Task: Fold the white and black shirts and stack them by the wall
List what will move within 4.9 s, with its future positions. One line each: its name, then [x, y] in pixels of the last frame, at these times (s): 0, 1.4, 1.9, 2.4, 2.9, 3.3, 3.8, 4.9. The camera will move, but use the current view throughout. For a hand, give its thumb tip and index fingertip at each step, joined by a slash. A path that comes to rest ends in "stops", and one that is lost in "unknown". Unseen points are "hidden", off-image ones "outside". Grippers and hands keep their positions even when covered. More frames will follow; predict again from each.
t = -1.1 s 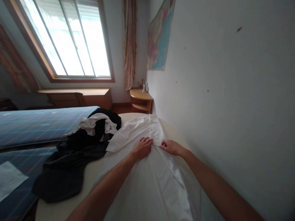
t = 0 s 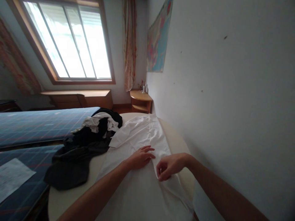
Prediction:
white shirt: [145, 166] [141, 164] [141, 163] [142, 163] [148, 163] [152, 162] [150, 160] [149, 152]
left hand: [148, 159]/[155, 159] [175, 218]/[175, 208] [168, 206]/[174, 188] [170, 208]/[177, 194] [151, 181]/[154, 162] [158, 191]/[159, 168] [123, 145]/[122, 138] [120, 140]/[115, 135]
right hand: [161, 183]/[163, 183] [156, 145]/[154, 140] [154, 143]/[154, 140] [155, 151]/[155, 142] [155, 140]/[156, 135] [161, 147]/[162, 140] [149, 138]/[152, 135] [131, 123]/[129, 121]

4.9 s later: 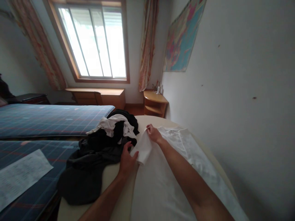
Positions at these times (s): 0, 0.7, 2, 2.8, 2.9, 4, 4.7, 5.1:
white shirt: [171, 172] [172, 170] [173, 178] [173, 173] stops
left hand: [136, 150]/[131, 143] [130, 146]/[129, 144] [141, 159]/[144, 158] [138, 162]/[144, 159] [137, 162]/[144, 159] [139, 158]/[140, 156] [139, 157]/[139, 158] [140, 160]/[141, 158]
right hand: [148, 129]/[146, 126] [152, 134]/[154, 130] [167, 138]/[168, 141] [152, 131]/[154, 132] [151, 129]/[152, 132] [154, 135]/[158, 131] [150, 135]/[152, 133] [142, 141]/[144, 133]

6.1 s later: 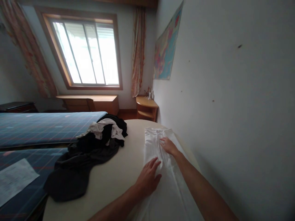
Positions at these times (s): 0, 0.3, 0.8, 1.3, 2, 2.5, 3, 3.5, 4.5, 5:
white shirt: [165, 172] [165, 172] [153, 165] [150, 163] [151, 170] [148, 170] [150, 170] [151, 167] [151, 167] [151, 164]
left hand: [159, 176]/[161, 163] [159, 183]/[157, 164] [143, 164]/[144, 151] [130, 167]/[131, 157] [138, 209]/[141, 195] [134, 171]/[139, 166] [146, 191]/[149, 195] [147, 199]/[152, 197] [146, 207]/[155, 182] [143, 186]/[150, 170]
right hand: [160, 143]/[158, 138] [161, 153]/[161, 146] [149, 145]/[152, 139] [150, 139]/[150, 135] [152, 146]/[148, 146] [148, 159]/[146, 155] [150, 150]/[147, 145] [149, 146]/[146, 143] [148, 153]/[147, 148] [147, 138]/[150, 138]

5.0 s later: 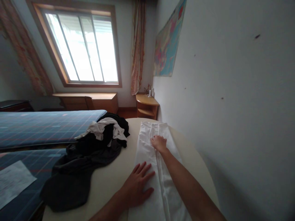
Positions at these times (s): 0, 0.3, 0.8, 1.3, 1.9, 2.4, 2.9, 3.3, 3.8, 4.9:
white shirt: [157, 167] [157, 163] [157, 160] [157, 158] [156, 158] [158, 164] [157, 167] [156, 168] stops
left hand: [150, 191]/[156, 173] [149, 193]/[156, 173] [149, 197]/[157, 173] [153, 195]/[157, 174] [152, 195]/[157, 173] [149, 195]/[157, 174] [149, 195]/[157, 174] [146, 190]/[154, 173] [151, 195]/[154, 173] [151, 210]/[163, 187]
right hand: [151, 139]/[153, 138] [150, 133]/[151, 134] [147, 130]/[149, 127] [144, 129]/[144, 126] [143, 130]/[143, 127] [157, 139]/[161, 138] [157, 139]/[158, 141] [155, 151]/[157, 142] [156, 149]/[158, 142] [158, 144]/[159, 144]

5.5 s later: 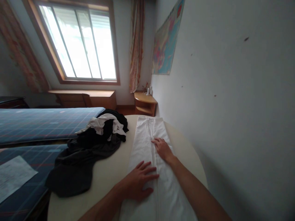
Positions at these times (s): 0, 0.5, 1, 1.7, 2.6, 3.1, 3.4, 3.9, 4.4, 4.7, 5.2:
white shirt: [153, 163] [154, 163] [153, 162] [153, 161] [153, 161] [150, 154] [151, 158] [152, 162] stops
left hand: [150, 193]/[161, 177] [159, 190]/[165, 189] [160, 191]/[161, 190] [158, 191]/[160, 193] [152, 187]/[157, 168] [148, 171]/[152, 157] [143, 191]/[151, 168] outside/[148, 216] outside outside/[143, 219] outside/[145, 217]
right hand: [155, 144]/[151, 141] [156, 144]/[152, 142] [155, 143]/[152, 141] [154, 136]/[152, 135] [148, 146]/[151, 138] [146, 138]/[149, 132] [149, 146]/[149, 142] [159, 206]/[155, 190] [162, 218]/[159, 216] outside/[158, 216] [153, 212]/[154, 213]

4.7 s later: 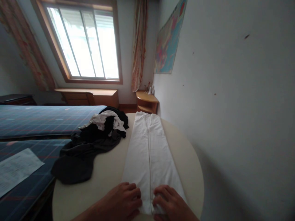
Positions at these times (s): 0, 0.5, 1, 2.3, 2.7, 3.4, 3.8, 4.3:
white shirt: [150, 157] [150, 157] [150, 156] [150, 147] [148, 146] [145, 171] [145, 172] [144, 164]
left hand: [138, 214]/[138, 207] [137, 216]/[140, 205] [121, 198]/[138, 193] [133, 133]/[134, 135] [133, 173]/[140, 162] [131, 183]/[136, 178] [133, 174]/[136, 168] [134, 154]/[138, 153]
right hand: [155, 219]/[153, 206] [148, 202]/[150, 203] [168, 207]/[154, 188] [170, 138]/[168, 137] [160, 173]/[155, 162] [156, 192]/[152, 189] [156, 174]/[154, 172] [154, 156]/[152, 157]

